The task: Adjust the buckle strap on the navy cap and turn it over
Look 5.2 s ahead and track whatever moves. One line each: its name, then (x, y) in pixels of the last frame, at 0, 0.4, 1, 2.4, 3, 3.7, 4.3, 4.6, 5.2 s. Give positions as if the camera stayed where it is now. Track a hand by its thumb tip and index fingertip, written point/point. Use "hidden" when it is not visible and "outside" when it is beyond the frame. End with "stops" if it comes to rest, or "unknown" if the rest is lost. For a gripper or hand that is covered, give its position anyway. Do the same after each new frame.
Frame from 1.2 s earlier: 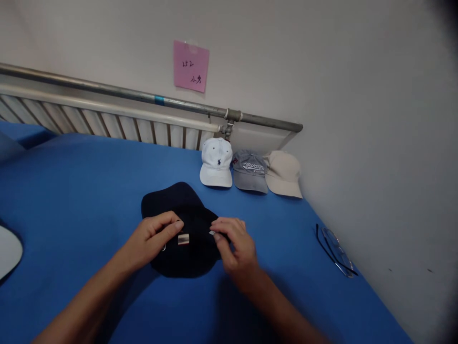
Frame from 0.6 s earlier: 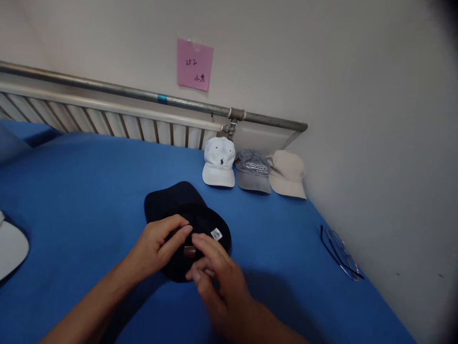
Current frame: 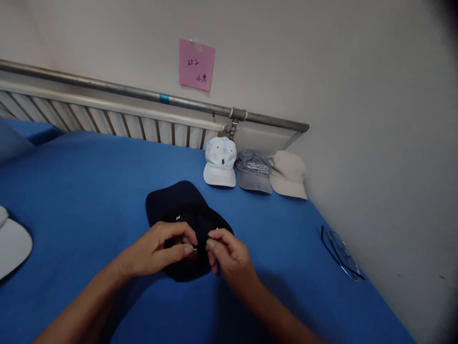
left hand: (192, 247)/(194, 249) (186, 257)/(193, 254) (193, 254)/(192, 256) (194, 257)/(192, 260) (196, 252)/(197, 255) (196, 251)/(199, 254) (198, 250)/(198, 254) (198, 250)/(196, 253) (188, 252)/(184, 255)
right hand: (208, 240)/(205, 242) (207, 242)/(207, 249) (205, 250)/(205, 257) (203, 260)/(203, 264) (201, 259)/(202, 264) (199, 256)/(201, 259) (200, 256)/(202, 261) (199, 257)/(200, 258) (202, 259)/(203, 252)

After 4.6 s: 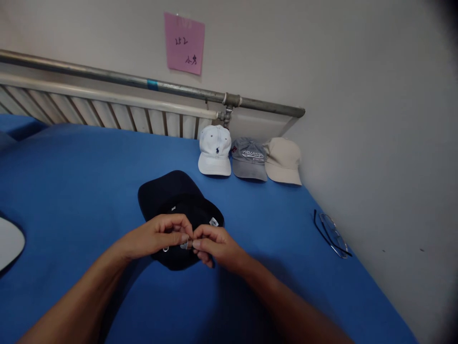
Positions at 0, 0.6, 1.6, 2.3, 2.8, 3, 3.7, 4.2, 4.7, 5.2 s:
left hand: (191, 237)/(190, 239) (182, 239)/(178, 242) (181, 248)/(179, 254) (171, 257)/(188, 230) (175, 247)/(181, 245) (173, 250)/(180, 248) (179, 247)/(188, 235) (186, 240)/(183, 231) (188, 237)/(181, 240) (188, 236)/(180, 240)
right hand: (193, 243)/(194, 245) (196, 245)/(197, 238) (184, 258)/(187, 248) (190, 254)/(190, 249) (218, 229)/(208, 217) (214, 232)/(204, 227) (212, 229)/(209, 227) (195, 240)/(195, 234) (195, 242)/(193, 237) (205, 234)/(197, 228)

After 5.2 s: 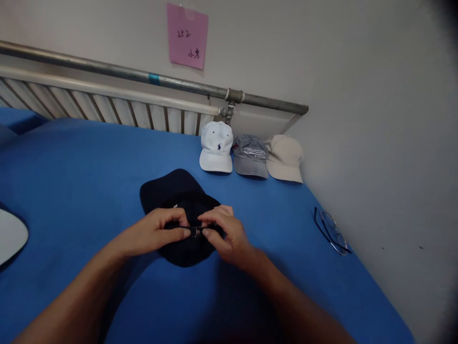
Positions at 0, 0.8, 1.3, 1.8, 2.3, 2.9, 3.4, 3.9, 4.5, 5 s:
navy baseball cap: (182, 216) (182, 216) (182, 216) (182, 216) (181, 216) (176, 223) stops
left hand: (190, 231)/(182, 234) (189, 233)/(182, 238) (188, 239)/(184, 244) (181, 235)/(172, 237) (187, 239)/(181, 243) (174, 254)/(167, 256) (186, 227)/(193, 223) (183, 231)/(190, 216) (189, 232)/(191, 220) (190, 235)/(194, 222)
right hand: (207, 229)/(199, 223) (192, 240)/(193, 237) (191, 240)/(196, 243) (199, 229)/(202, 237) (189, 247)/(186, 234) (193, 245)/(194, 248) (197, 236)/(197, 243) (197, 240)/(200, 249) (196, 241)/(201, 252) (195, 244)/(199, 255)

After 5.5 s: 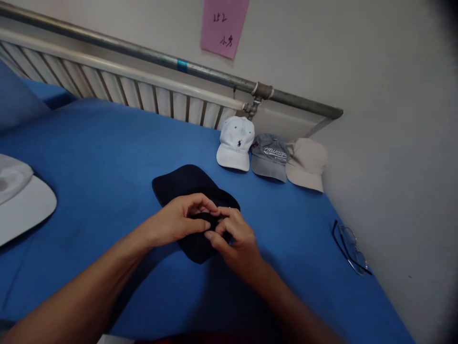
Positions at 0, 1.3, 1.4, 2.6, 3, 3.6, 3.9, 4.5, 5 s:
left hand: (212, 225)/(217, 212) (210, 223)/(214, 214) (210, 224)/(215, 216) (194, 214)/(199, 216) (197, 227)/(206, 225) (204, 227)/(215, 222) (207, 218)/(212, 218) (201, 224)/(204, 228) (195, 215)/(190, 220)
right hand: (208, 232)/(217, 241) (216, 231)/(220, 235) (215, 232)/(218, 236) (214, 233)/(214, 222) (209, 237)/(208, 235) (210, 234)/(206, 219) (216, 233)/(216, 231) (209, 237)/(212, 229) (232, 223)/(225, 226)

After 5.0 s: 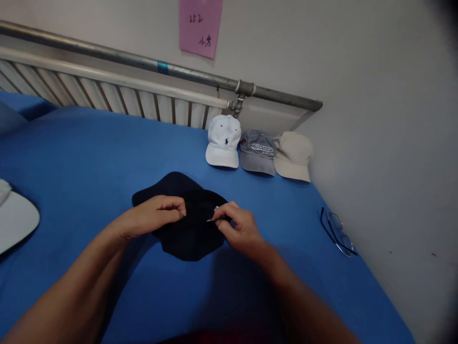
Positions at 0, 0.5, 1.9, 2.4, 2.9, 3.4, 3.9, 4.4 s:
left hand: (183, 216)/(178, 221) (188, 230)/(194, 213) (191, 222)/(190, 219) (190, 220)/(190, 220) (190, 225)/(192, 220) (182, 222)/(183, 229) (186, 228)/(171, 235) (197, 234)/(194, 235)
right hand: (221, 220)/(214, 224) (218, 219)/(211, 214) (206, 226)/(205, 226) (206, 225)/(206, 226) (212, 218)/(212, 222) (215, 217)/(211, 216) (220, 209)/(221, 208) (213, 220)/(212, 219)

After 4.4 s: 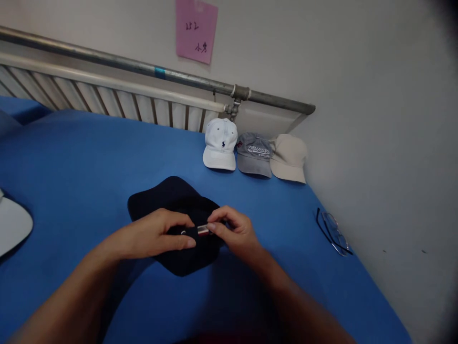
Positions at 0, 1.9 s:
right hand: (210, 223)/(210, 222) (179, 236)/(173, 215)

